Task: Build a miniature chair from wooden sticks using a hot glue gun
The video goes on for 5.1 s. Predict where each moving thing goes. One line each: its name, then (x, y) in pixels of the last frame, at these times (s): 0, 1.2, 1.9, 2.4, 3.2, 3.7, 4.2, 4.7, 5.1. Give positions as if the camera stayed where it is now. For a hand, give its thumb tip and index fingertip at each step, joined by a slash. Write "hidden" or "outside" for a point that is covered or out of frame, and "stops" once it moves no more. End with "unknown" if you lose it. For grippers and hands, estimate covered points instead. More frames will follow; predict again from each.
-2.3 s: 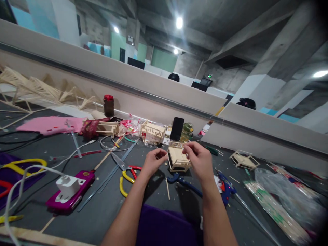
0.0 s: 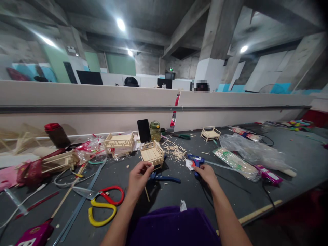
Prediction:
blue hot glue gun: (197, 163) (207, 160) (188, 151) (170, 162) (167, 164) stops
thin wooden stick piece: (151, 166) hidden (144, 156) (144, 158) stops
left hand: (154, 167)/(153, 168) (190, 172)/(192, 172) (146, 159)/(144, 156) (145, 160)/(143, 157) stops
right hand: (194, 167)/(200, 173) (207, 161)/(206, 166) (181, 157)/(180, 153) (166, 167)/(163, 169) (163, 170)/(161, 173) stops

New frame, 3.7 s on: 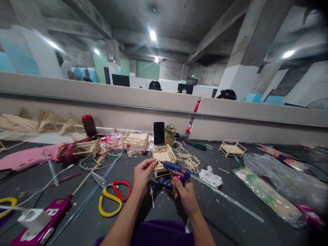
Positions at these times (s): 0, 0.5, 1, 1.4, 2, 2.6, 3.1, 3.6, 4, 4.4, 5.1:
blue hot glue gun: (178, 172) (179, 172) (178, 172) (178, 172) (185, 170) (221, 176) (215, 180) (218, 183) stops
thin wooden stick piece: (158, 161) (158, 161) (158, 161) (157, 161) (157, 161) (157, 161) (157, 161) (161, 163) (162, 167) (164, 167) (160, 169)
left hand: (157, 162)/(157, 160) (157, 163)/(156, 159) (158, 163)/(157, 161) (157, 163)/(157, 160) (157, 162)/(155, 159) (158, 162)/(157, 160) (158, 163)/(156, 160) (160, 165)/(158, 163) (164, 168)/(163, 167) (160, 168)/(160, 163) (161, 172)/(161, 167)
right hand: (174, 176)/(171, 179) (174, 176)/(171, 179) (174, 177)/(171, 179) (174, 177)/(171, 179) (180, 174)/(175, 175) (226, 170)/(216, 176) (218, 178)/(219, 187) (165, 165)/(164, 165) (165, 169)/(164, 168) (170, 169)/(169, 168) (163, 171)/(162, 172)

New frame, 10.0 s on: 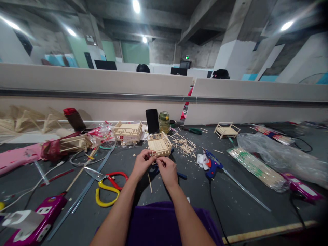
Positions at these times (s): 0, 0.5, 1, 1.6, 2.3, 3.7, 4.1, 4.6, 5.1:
blue hot glue gun: (214, 164) (214, 164) (214, 164) (215, 163) (215, 159) (175, 164) stops
thin wooden stick piece: (156, 156) (157, 156) (155, 156) (146, 153) (151, 155) (155, 154) stops
left hand: (156, 157)/(156, 154) (156, 156)/(156, 155) (157, 156)/(156, 155) (152, 154)/(148, 145) (154, 157)/(154, 152) (156, 155)/(155, 155) stops
right hand: (159, 160)/(156, 161) (161, 159)/(158, 160) (216, 170)/(217, 175) (211, 166)/(213, 174) (206, 163)/(204, 160) (169, 168)/(168, 171) stops

